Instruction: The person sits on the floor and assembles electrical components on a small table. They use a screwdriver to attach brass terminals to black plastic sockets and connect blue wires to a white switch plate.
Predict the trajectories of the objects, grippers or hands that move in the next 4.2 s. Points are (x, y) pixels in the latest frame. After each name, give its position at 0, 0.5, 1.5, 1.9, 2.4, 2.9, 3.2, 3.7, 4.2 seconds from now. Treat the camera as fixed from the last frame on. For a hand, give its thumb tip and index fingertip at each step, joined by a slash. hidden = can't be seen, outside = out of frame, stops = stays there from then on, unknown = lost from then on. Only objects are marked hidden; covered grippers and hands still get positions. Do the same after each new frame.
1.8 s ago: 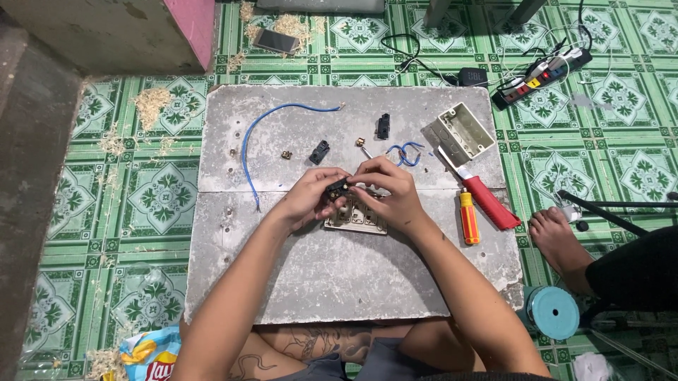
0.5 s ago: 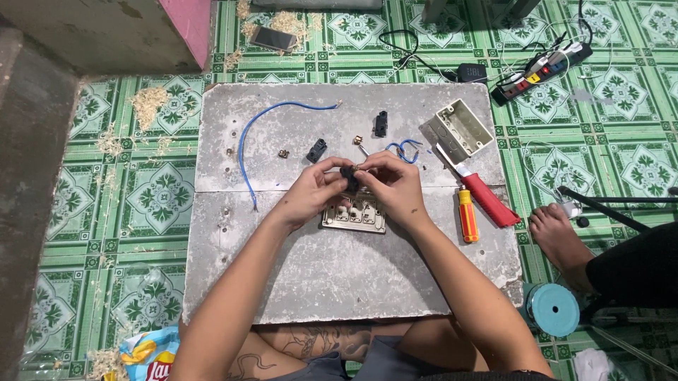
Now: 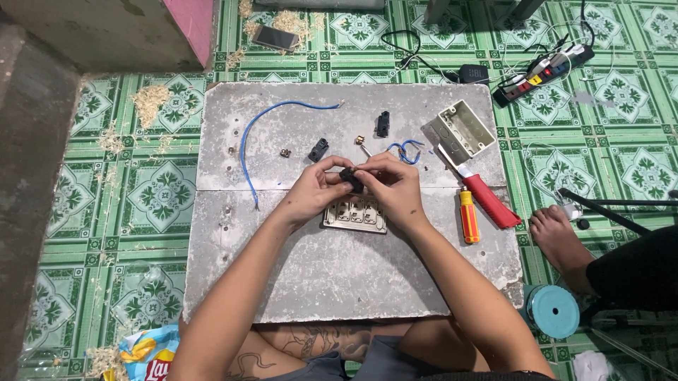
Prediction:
black plastic socket: (351, 179) (345, 174) (327, 163) (336, 166) (337, 169) (344, 176) stops
thin silver screwdriver: (367, 152) (367, 152) (367, 152) (367, 152) (367, 152) (367, 152) (367, 152) (367, 152) (376, 163)
left hand: (351, 187)/(354, 166) (351, 187)/(349, 163) (328, 166)/(318, 154) (341, 172)/(331, 159) (347, 181)/(338, 166) (351, 188)/(344, 174) (354, 189)/(347, 176) (355, 192)/(350, 179) (349, 186)/(345, 174)
right hand: (354, 177)/(355, 168) (352, 177)/(351, 168) (350, 177)/(348, 174) (349, 180)/(351, 177) (366, 164)/(367, 164) (356, 175)/(355, 175) (356, 176)/(355, 177) (356, 176)/(352, 175) (377, 165)/(379, 160)

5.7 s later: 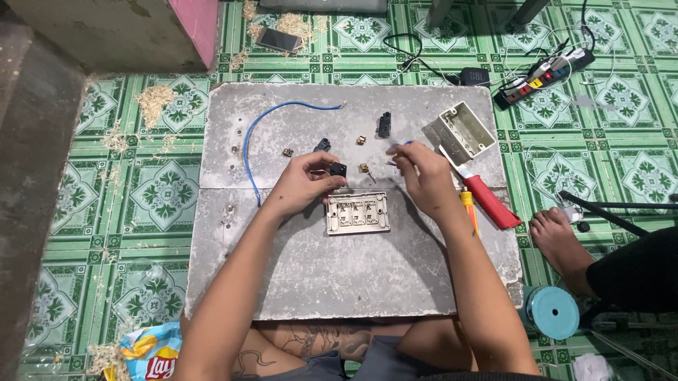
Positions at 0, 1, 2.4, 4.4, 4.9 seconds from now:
thin silver screwdriver: (396, 164) (376, 170) stops
right hand: (396, 154)/(391, 157) (383, 172)/(378, 167) (384, 173)/(378, 167) (381, 179)/(381, 176) (382, 179)/(382, 175)

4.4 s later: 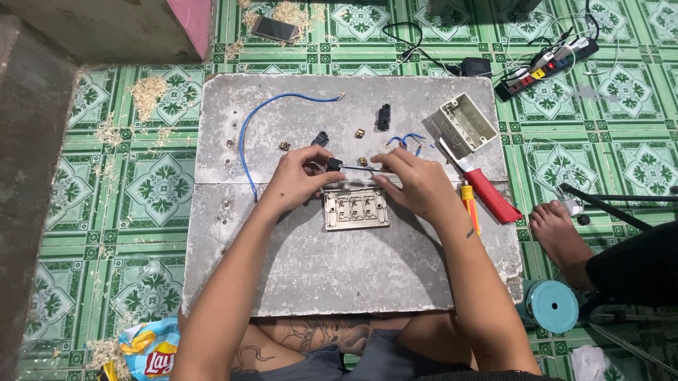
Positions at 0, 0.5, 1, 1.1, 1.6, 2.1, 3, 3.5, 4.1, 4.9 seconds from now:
right hand: (378, 172)/(379, 170) (380, 173)/(380, 168) (379, 172)/(377, 167) (376, 174)/(373, 161) (380, 176)/(379, 167) (378, 175)/(379, 170) (377, 175)/(374, 165) (389, 161)/(383, 156) (387, 166)/(384, 158) (385, 167)/(382, 160)

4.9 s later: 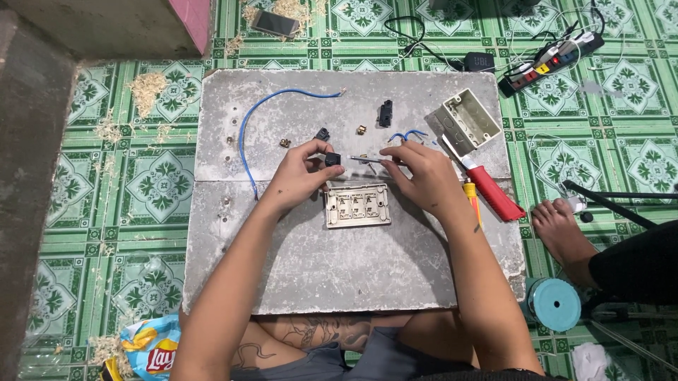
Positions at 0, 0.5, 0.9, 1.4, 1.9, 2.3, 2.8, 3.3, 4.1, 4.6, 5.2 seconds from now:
thin silver screwdriver: (379, 161) (371, 165) (370, 167) (372, 167) (370, 166) (366, 165) stops
right hand: (386, 163)/(383, 156) (378, 169)/(377, 164) (377, 169)/(376, 167) stops

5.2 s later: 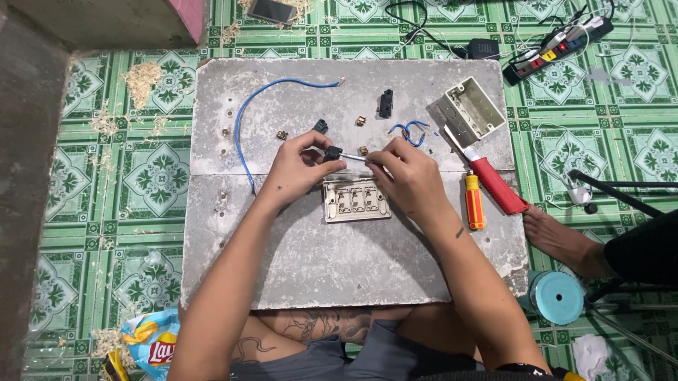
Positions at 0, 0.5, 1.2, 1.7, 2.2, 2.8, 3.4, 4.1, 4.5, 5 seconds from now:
black plastic socket: (332, 152) (331, 152) (329, 148) (327, 143) (323, 147) (327, 144) (320, 142) (332, 146) (339, 154) (342, 160)
thin silver screwdriver: (363, 159) (371, 154) (380, 149) (376, 154) (373, 156) (365, 160) (376, 167) stops
small brass terminal: hidden hidden (332, 176) (332, 176) (332, 176) (332, 176) (339, 168) (348, 158) stops
left hand: (343, 168)/(332, 155) (341, 164)/(332, 150) (338, 161)/(338, 142) (329, 148)/(337, 132) (319, 139)/(330, 125) (334, 151)/(330, 131) (319, 139)/(326, 123) (328, 151)/(331, 128) (335, 161)/(340, 137) (342, 168)/(346, 143)
right hand: (373, 162)/(371, 158) (383, 153)/(381, 152) (385, 153)/(384, 145) (380, 160)/(379, 151) (382, 161)/(378, 153) (376, 169)/(374, 160) (338, 185)/(335, 179) (358, 164)/(351, 155) (355, 162)/(354, 154) (353, 162)/(350, 160)

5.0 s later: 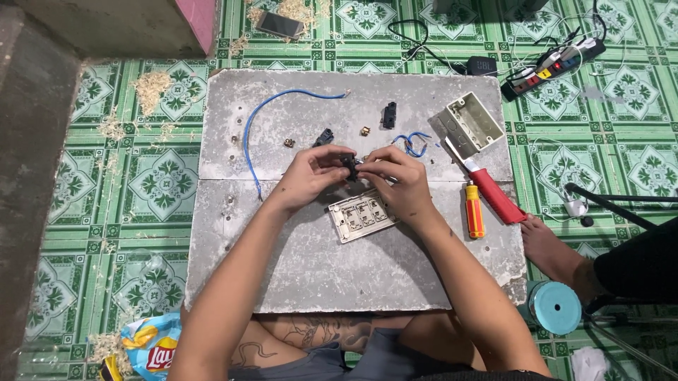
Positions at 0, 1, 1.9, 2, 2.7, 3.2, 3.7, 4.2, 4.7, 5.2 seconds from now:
black plastic socket: (350, 167) (317, 138) (333, 150) (336, 152) (340, 154) (338, 152) (338, 150) (337, 150) (334, 146) (331, 144)
thin silver screwdriver: (391, 179) (391, 179) (391, 179) (391, 179) hidden hidden hidden hidden (365, 160) (374, 141)
left hand: (349, 175)/(353, 151) (317, 141)/(310, 126) (332, 155)/(325, 141) (336, 157)/(328, 143) (344, 163)/(334, 147) (343, 160)/(333, 146) (342, 159)/(333, 145) (340, 156)/(332, 144) (335, 149)/(327, 138) (333, 148)/(325, 137)
right hand: (361, 170)/(358, 168) (336, 181)/(333, 179) (366, 159)/(361, 162) (366, 160)/(360, 163) (351, 169)/(355, 172) (351, 168)/(353, 171) (351, 166)/(354, 172) (353, 163)/(356, 170) (380, 170)/(386, 165) (385, 153)/(388, 148)

